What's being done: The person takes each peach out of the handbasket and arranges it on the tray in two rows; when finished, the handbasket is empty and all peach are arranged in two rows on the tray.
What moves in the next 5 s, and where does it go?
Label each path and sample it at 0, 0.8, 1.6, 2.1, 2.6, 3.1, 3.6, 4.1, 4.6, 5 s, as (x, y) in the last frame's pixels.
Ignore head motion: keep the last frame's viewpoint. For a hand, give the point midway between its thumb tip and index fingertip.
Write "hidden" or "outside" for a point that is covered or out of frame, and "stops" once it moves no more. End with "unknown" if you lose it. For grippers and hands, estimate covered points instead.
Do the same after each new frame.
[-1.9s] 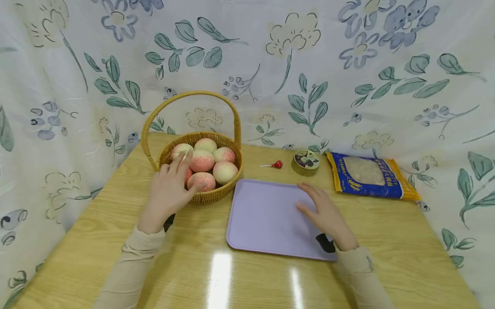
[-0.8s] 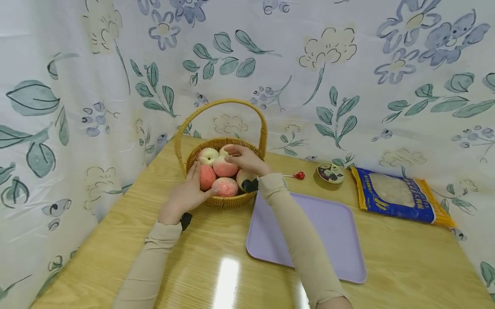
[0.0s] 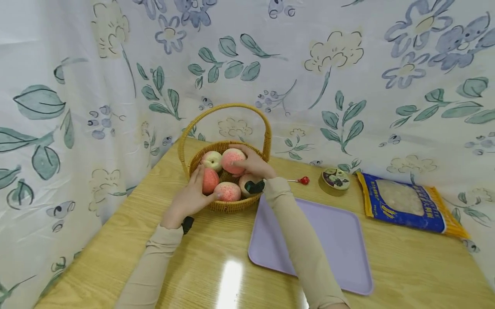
pink peach: (234, 160) (287, 181) (279, 199) (277, 203) stops
cream and pink peach: (247, 184) (247, 184) (247, 184) (247, 184) (247, 184) (248, 184) (250, 174) (284, 172) (309, 189) (306, 194)
right hand: (225, 155) (277, 171) (268, 187) (275, 171) (247, 163) (232, 184) (236, 164) (278, 158) (305, 176) (297, 184)

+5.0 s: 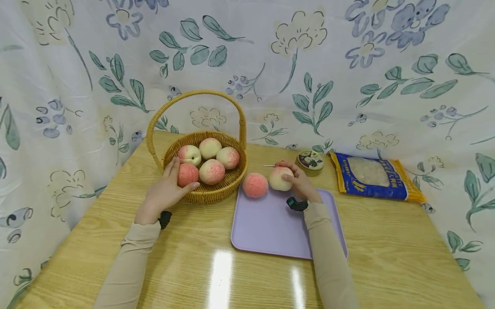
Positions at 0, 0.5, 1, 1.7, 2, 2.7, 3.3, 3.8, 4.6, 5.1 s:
pink peach: (212, 172) (212, 172) (212, 172) (212, 172) (212, 172) (201, 175) (207, 163) (257, 154) (308, 185) (305, 190)
right hand: (273, 170) (268, 185) (277, 159) (216, 154) (211, 155) (197, 178) (207, 156) (254, 146) (301, 177) (298, 182)

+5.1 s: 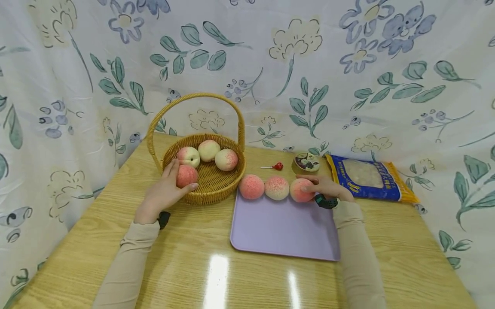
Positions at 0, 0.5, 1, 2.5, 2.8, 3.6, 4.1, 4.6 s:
pink and cream peach: (186, 176) (186, 176) (186, 176) (186, 176) (186, 176) (201, 174) (252, 154) (320, 166)
right hand: (295, 183) (293, 180) (293, 180) (186, 161) (173, 169) (195, 166) (243, 150) (311, 163)

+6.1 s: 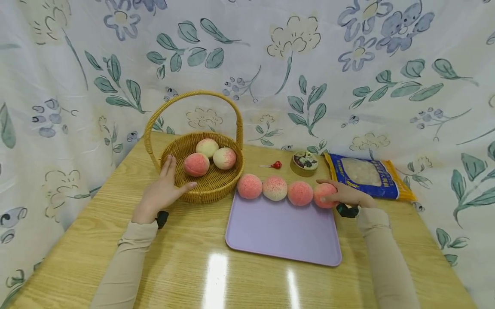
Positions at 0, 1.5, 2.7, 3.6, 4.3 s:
pink and cream peach: (326, 195) (321, 207) stops
pink and cream peach: (196, 165) (196, 165) (181, 181) (235, 163) (244, 212)
right hand: (314, 190) (204, 150) (178, 178) (232, 149) (237, 200)

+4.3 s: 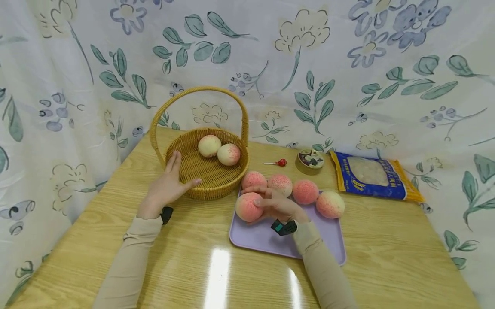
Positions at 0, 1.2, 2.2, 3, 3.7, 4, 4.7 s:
cream and pink peach: (210, 146) (210, 146) (204, 146) (187, 170) (197, 163) (216, 155) (273, 183)
right hand: (241, 196) (241, 155) (202, 139) (175, 161) (185, 155) (207, 143) (263, 170)

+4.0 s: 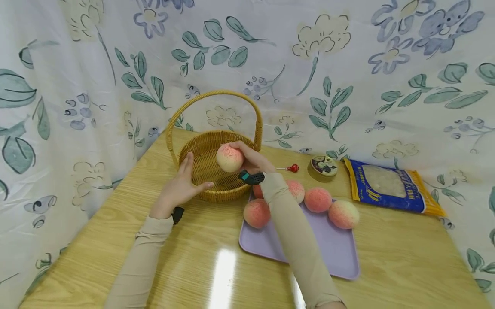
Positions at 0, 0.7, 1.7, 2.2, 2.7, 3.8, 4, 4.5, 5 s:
cream and pink peach: (230, 157) (288, 189) (288, 219) stops
pink and cream peach: (240, 156) (240, 156) (240, 156) (240, 156) (240, 156) (236, 156) (231, 158) (231, 152) (240, 138)
right hand: (221, 146) (276, 174) (283, 206) (290, 198) (261, 163) (223, 143) (222, 150) (225, 145) (240, 131)

